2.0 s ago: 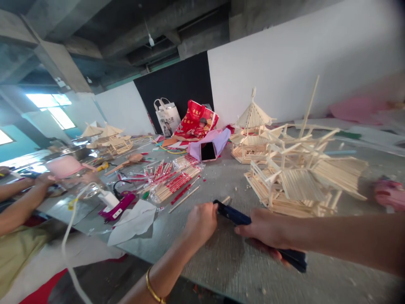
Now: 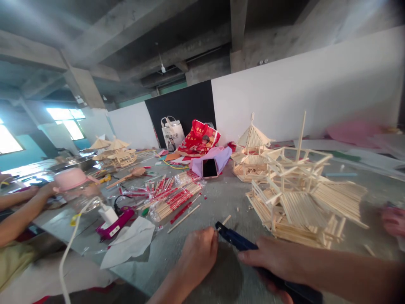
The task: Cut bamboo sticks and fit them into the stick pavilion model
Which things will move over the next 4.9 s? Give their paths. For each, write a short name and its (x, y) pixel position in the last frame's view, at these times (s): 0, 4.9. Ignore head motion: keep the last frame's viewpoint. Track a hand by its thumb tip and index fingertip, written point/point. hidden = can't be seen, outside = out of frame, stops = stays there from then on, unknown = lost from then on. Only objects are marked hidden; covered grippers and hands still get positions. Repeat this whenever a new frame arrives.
dark blue cutting pliers: (254, 253) (250, 245)
left hand: (215, 233)/(216, 248) (224, 214)/(221, 223)
right hand: (247, 256)/(263, 282) (257, 245)/(257, 282)

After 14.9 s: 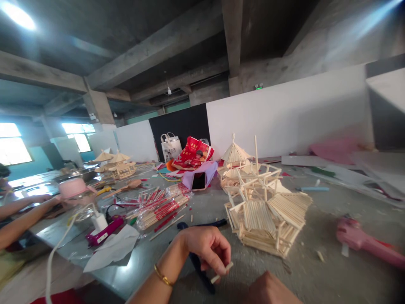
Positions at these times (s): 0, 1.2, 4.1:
short bamboo stick: (222, 272) (222, 260) (260, 260)
left hand: (222, 276)/(225, 266) (226, 262)/(226, 257) (264, 278)/(263, 253)

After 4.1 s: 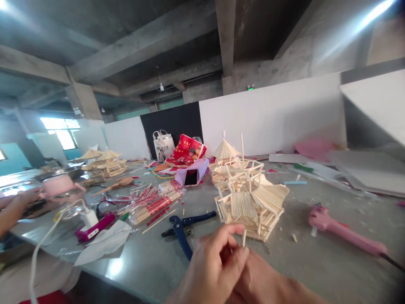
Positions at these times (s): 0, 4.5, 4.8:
short bamboo stick: (244, 240) (213, 181) (211, 177)
left hand: (246, 254)/(247, 235) (215, 182)/(213, 185) (212, 179)/(213, 183)

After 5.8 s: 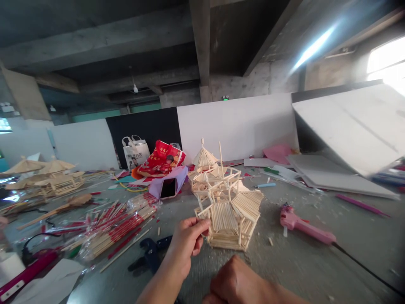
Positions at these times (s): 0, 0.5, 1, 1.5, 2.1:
right hand: (210, 301)/outside (207, 301)/(223, 301) (207, 295)/(219, 295) stops

